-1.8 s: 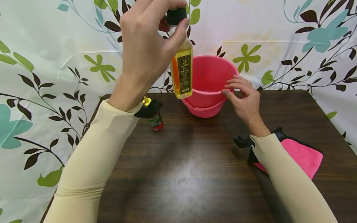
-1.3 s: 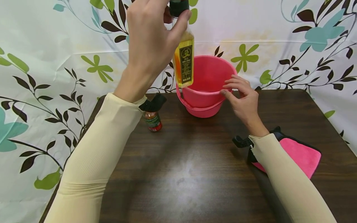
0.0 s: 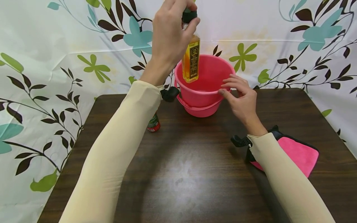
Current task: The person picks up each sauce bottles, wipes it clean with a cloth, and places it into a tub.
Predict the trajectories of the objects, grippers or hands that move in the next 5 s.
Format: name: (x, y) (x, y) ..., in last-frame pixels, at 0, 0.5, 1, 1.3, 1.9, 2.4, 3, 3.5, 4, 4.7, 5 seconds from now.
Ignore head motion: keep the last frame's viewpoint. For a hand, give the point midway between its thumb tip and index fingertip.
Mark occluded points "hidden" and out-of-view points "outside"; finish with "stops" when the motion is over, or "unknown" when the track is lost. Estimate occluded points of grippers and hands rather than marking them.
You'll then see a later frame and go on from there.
yellow oil bottle with dark cap: (190, 52) (192, 61) (194, 75) (195, 80) (196, 86) (196, 85) stops
left hand: (191, 12) (194, 27) (197, 47) (196, 55) (195, 65) (194, 63) (194, 57) (180, 67) (164, 82) (150, 90) (145, 95)
right hand: (215, 87) (215, 87) (215, 87) (215, 87) (215, 87) (215, 87) (215, 80) (218, 87) (217, 105) (216, 111) (208, 112)

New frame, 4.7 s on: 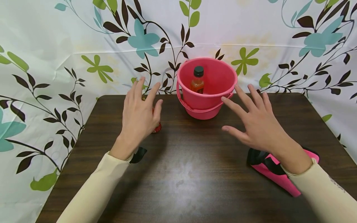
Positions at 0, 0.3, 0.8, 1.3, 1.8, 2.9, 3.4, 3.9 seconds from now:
small red sauce bottle with yellow cap: (157, 126) (157, 126) (153, 119) (154, 119) (154, 120) (184, 136) (193, 137) (195, 139)
left hand: (153, 92) (148, 96) (145, 102) (146, 106) (145, 106) (179, 124) (193, 131) (196, 133)
right hand: (218, 114) (210, 115) (194, 124) (187, 133) (188, 134) (228, 130) (234, 134) (236, 138)

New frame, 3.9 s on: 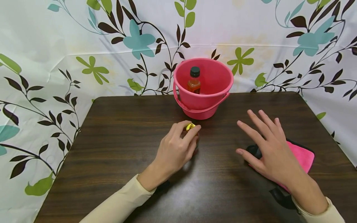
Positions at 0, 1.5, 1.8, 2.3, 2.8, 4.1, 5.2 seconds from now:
pink and gray cloth: (284, 160) (284, 160) (284, 160) (282, 159) (280, 159) (286, 158) (280, 143)
left hand: (193, 133) (192, 131) (192, 131) (192, 132) (192, 131) (193, 131) (190, 126)
right hand: (232, 137) (252, 146) (249, 151) unknown

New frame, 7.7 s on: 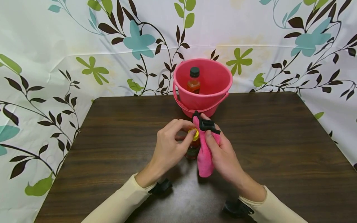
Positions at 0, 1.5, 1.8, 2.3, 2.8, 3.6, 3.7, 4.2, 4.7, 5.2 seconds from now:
pink and gray cloth: (206, 144) (199, 146) (200, 150) (200, 151) (202, 153) (203, 152) (202, 151) (203, 145) (204, 138) (210, 127)
right hand: (197, 124) (191, 131) (193, 138) (194, 139) (195, 143) (195, 137) (195, 135) (196, 129) (199, 123) (208, 113)

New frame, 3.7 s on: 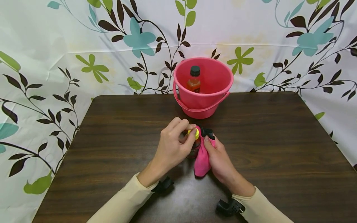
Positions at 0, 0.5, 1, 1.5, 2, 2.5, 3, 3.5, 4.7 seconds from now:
pink and gray cloth: (202, 151) (203, 144) (204, 138) (211, 126) (211, 133) (208, 136) (202, 141) (200, 144) (203, 152)
right hand: (195, 135) (196, 129) (199, 123) (209, 112) (207, 117) (204, 120) (193, 125) (193, 133) (197, 144)

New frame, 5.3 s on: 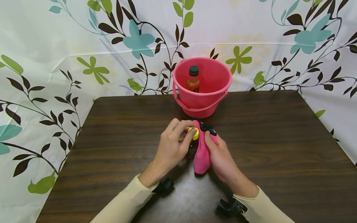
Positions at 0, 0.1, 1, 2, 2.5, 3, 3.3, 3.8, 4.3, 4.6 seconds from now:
pink and gray cloth: (203, 146) (203, 145) (211, 130) (205, 135) (199, 137) (200, 141) (202, 146) (203, 148) stops
right hand: (196, 131) (196, 130) (208, 117) (200, 115) (191, 120) (193, 130) (196, 134) (195, 137) (194, 140) (196, 137)

